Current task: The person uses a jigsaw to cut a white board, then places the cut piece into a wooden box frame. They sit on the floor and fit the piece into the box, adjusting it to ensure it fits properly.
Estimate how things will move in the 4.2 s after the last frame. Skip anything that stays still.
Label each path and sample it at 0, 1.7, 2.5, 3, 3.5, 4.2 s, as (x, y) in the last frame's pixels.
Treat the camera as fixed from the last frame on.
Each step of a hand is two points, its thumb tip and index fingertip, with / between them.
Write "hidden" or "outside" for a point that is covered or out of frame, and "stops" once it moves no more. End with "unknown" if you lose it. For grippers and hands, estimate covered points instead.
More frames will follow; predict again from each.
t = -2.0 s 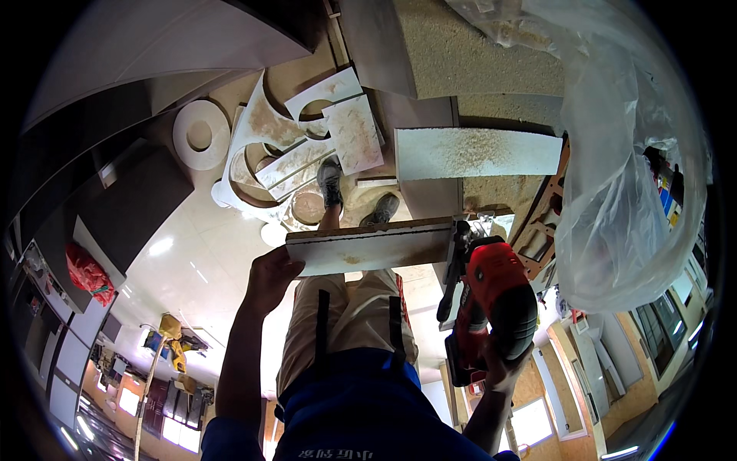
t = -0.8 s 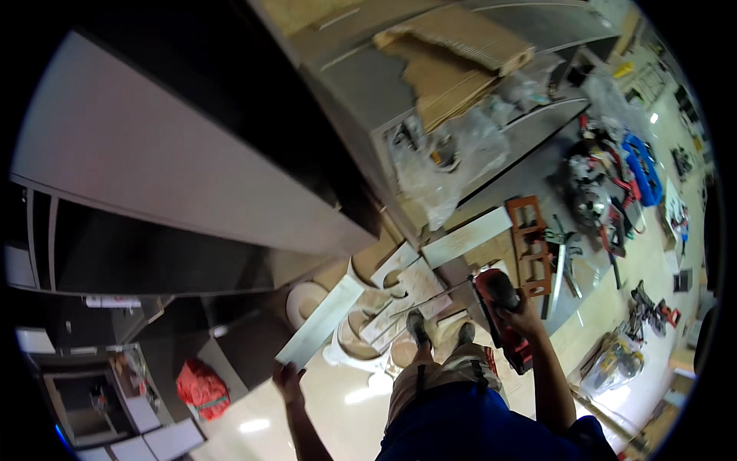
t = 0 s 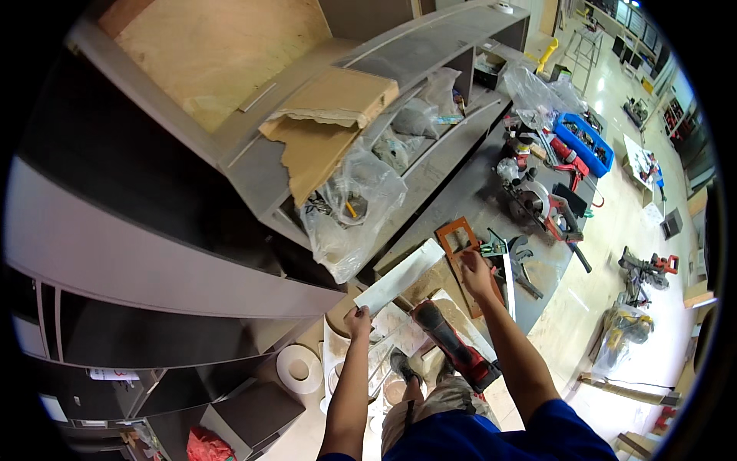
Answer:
white board strip: (400, 278) (306, 349) outside (396, 441) outside outside
white board strip: (403, 280) (298, 344) outside (417, 434) outside (509, 455)
black smartphone: (569, 199) (569, 199) (569, 199) (569, 199) (564, 197) (689, 298)
left hand: (366, 307)/(364, 306) (277, 375)/(256, 379) outside (369, 459)/outside outside outside
right hand: (463, 264)/(464, 253) (589, 286)/(582, 271) (543, 406)/(536, 411) (597, 246)/(597, 239) (564, 218)/(567, 193) (674, 309)/(671, 285)

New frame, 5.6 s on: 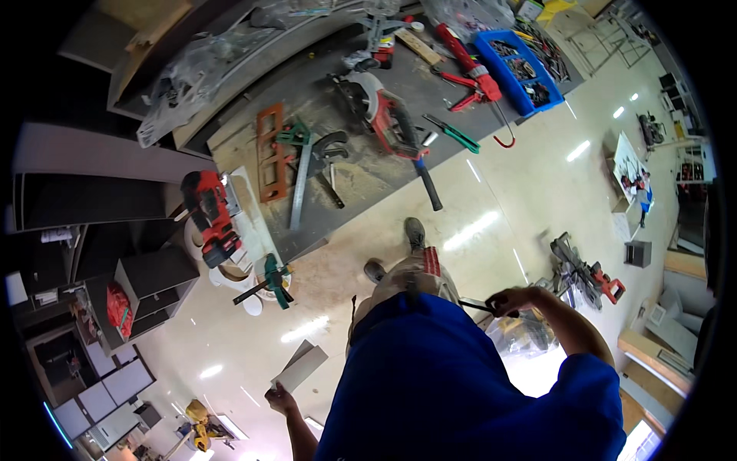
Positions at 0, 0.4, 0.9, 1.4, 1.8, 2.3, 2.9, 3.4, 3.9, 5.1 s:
red and black cordless jigsaw: (211, 217) (211, 217) (211, 217) (219, 213) (208, 236) (350, 156) (503, 99) (462, 95) stops
white board strip: (303, 369) (304, 367) (314, 369) (332, 392) (347, 379) (338, 365) (321, 360) (338, 362) (345, 357) (330, 354)
white board strip: (296, 360) (298, 358) (306, 363) (322, 386) (339, 372) (328, 362) (313, 348) (330, 353) (337, 347) (325, 345)
black smartphone: (481, 307) (448, 294) hidden hidden hidden hidden hidden hidden hidden hidden
white marker pen: (430, 138) (430, 138) (430, 138) (430, 138) (430, 138) (430, 138) (430, 138) hidden hidden (344, 126)
left hand: (279, 379)/(274, 387) (281, 379)/(276, 386) (296, 384)/(294, 392) (313, 402)/(320, 415) (304, 379)/(309, 392) (296, 358)/(298, 371) (302, 381)/(303, 394) (316, 385)/(313, 395) (322, 377)/(319, 386) (313, 368)/(314, 376)
right hand: (499, 320)/(493, 312) (447, 307)/(440, 299) (419, 264)/(425, 257) (206, 217)/(213, 216) (196, 234)/(198, 230) (403, 187)/(404, 155) (505, 90)/(506, 92) (477, 84)/(474, 86) (488, 89)/(490, 90) (352, 137)/(356, 133)

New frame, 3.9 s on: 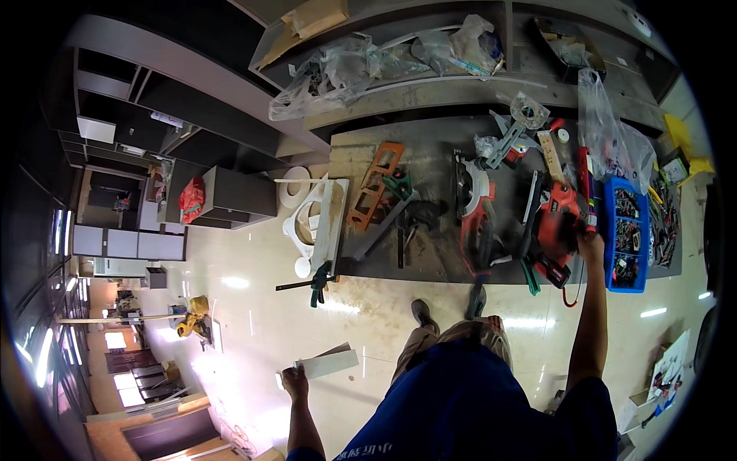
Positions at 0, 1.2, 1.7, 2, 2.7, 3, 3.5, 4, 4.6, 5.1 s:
white board strip: (327, 364) (322, 352) hidden hidden hidden hidden (661, 333) (667, 395) (659, 417) hidden
white board strip: (327, 354) (323, 343) hidden hidden hidden hidden (665, 333) (669, 394) (661, 415) hidden
green-handled combination square: (386, 219) (386, 219) (398, 221) (383, 217) (586, 459) outside outside hidden hidden hidden
white marker pen: hidden (438, 200) (423, 172) (427, 171) outside outside outside hidden hidden hidden
left hand: (301, 365)/(294, 370) (302, 352)/(299, 358) (301, 345)/(297, 351) (315, 324)/(310, 331) (489, 338)/(480, 326) (537, 326)/(531, 310) (673, 312)/(673, 304) (682, 374)/(680, 370) unknown
right hand: (582, 233)/(584, 234) (436, 215)/(443, 212) (416, 177)/(416, 187) (416, 179)/(408, 182) outside outside outside unknown

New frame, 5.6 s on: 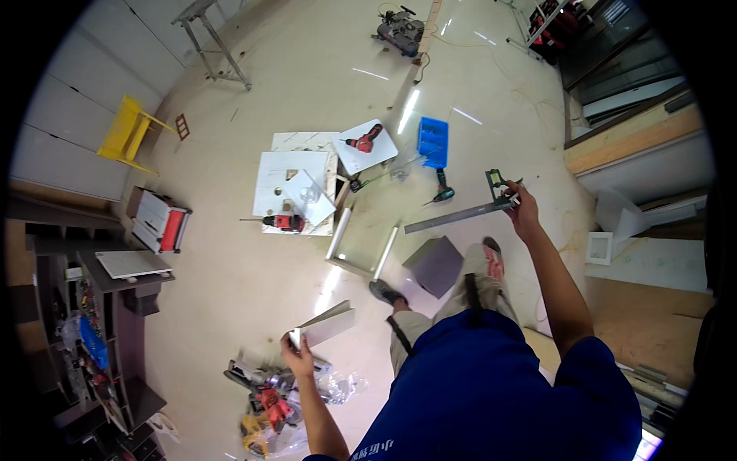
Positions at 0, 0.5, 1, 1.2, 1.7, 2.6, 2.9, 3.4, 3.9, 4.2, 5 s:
white board strip: (326, 328) (323, 307) (349, 272) (345, 266) (354, 252) (348, 237) (357, 240) (351, 244) (335, 266) (345, 259) (364, 239)
white board strip: (324, 317) (317, 297) (343, 262) (339, 257) (351, 248) (348, 232) (357, 234) (350, 241) (333, 264) (343, 256) (378, 245)
green-handled combination square: (472, 211) (447, 166) (429, 158) (416, 166) (382, 197) (386, 204) stops
white marker pen: (514, 187) (474, 142) (456, 134) (444, 141) (399, 169) (393, 168) (366, 152) hidden hidden hidden hidden
left hand: (303, 336)/(291, 333) (301, 326)/(290, 328) (324, 290)/(312, 293) (322, 278)/(311, 281) (338, 264)/(330, 263) (333, 240)/(325, 237) (336, 242)/(329, 239) (330, 251)/(325, 256) (315, 275)/(312, 283) (325, 265)/(321, 272) (354, 248)/(358, 243)
right hand: (521, 185)/(507, 182) (470, 142)/(465, 146) (448, 137)/(446, 147) (437, 145)/(435, 156) (396, 172)/(392, 176) (395, 176)/(399, 175) (371, 160)/(374, 155) (412, 190)/(409, 185) (425, 185)/(422, 183) (384, 211)/(371, 204) (379, 254)/(372, 235)

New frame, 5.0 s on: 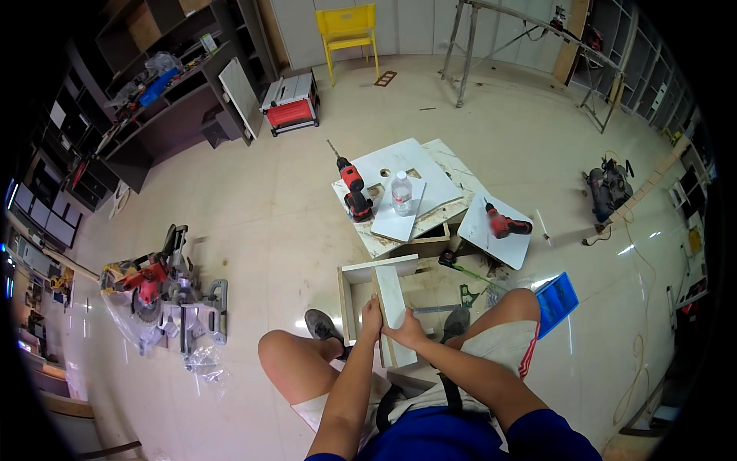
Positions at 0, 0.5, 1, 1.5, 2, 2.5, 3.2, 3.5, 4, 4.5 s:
white board strip: (391, 300) (462, 217) (512, 198) (524, 233) (521, 250) (510, 245) (512, 243) (516, 253) stops
white board strip: (395, 323) (381, 307) (383, 305) (383, 305) (381, 306) (380, 304) stops
right hand: (383, 329)/(403, 308) (459, 243)/(478, 225) (522, 221)/(532, 217) (526, 255)/(538, 258) (522, 266)/(529, 268) (515, 260)/(523, 262) (524, 259)/(534, 263) (546, 287)/(544, 295) (489, 341)/(490, 345) (479, 340)/(479, 346)

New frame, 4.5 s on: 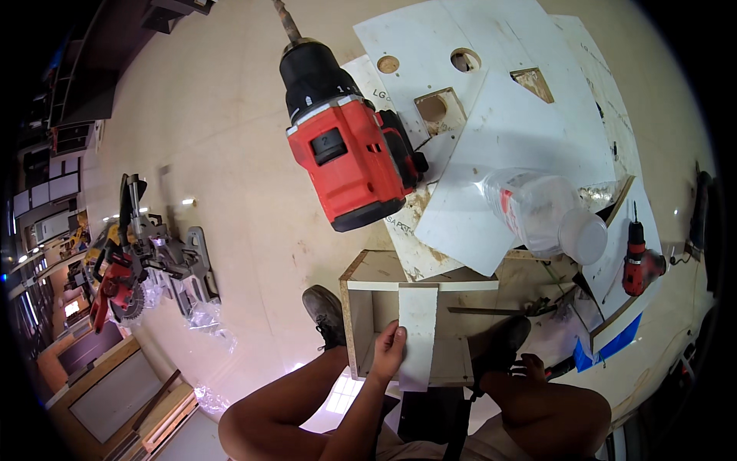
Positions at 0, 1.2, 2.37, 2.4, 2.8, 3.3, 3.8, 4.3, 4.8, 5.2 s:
white board strip: (416, 338) (419, 343) (419, 343) (419, 343) (418, 324) (418, 321) (416, 320) (419, 331) (415, 344) (416, 338)
left hand: (402, 329)/(409, 322) (359, 330)/(365, 319) (389, 385)/(379, 369) (386, 382)/(376, 368) (398, 373)/(392, 361) (399, 367)/(395, 358) (398, 365)/(394, 360) (398, 377)/(391, 369) (360, 303)/(365, 289) (387, 295)/(395, 279)
right hand: (525, 355)/(522, 355) (536, 369)/(528, 368) (438, 384)/(447, 368) (437, 376)/(446, 363) (437, 367)/(441, 356) (432, 366)/(436, 357) (430, 365)/(435, 358) (442, 370)/(445, 358) (473, 309)/(468, 296) (456, 294)/(452, 277)

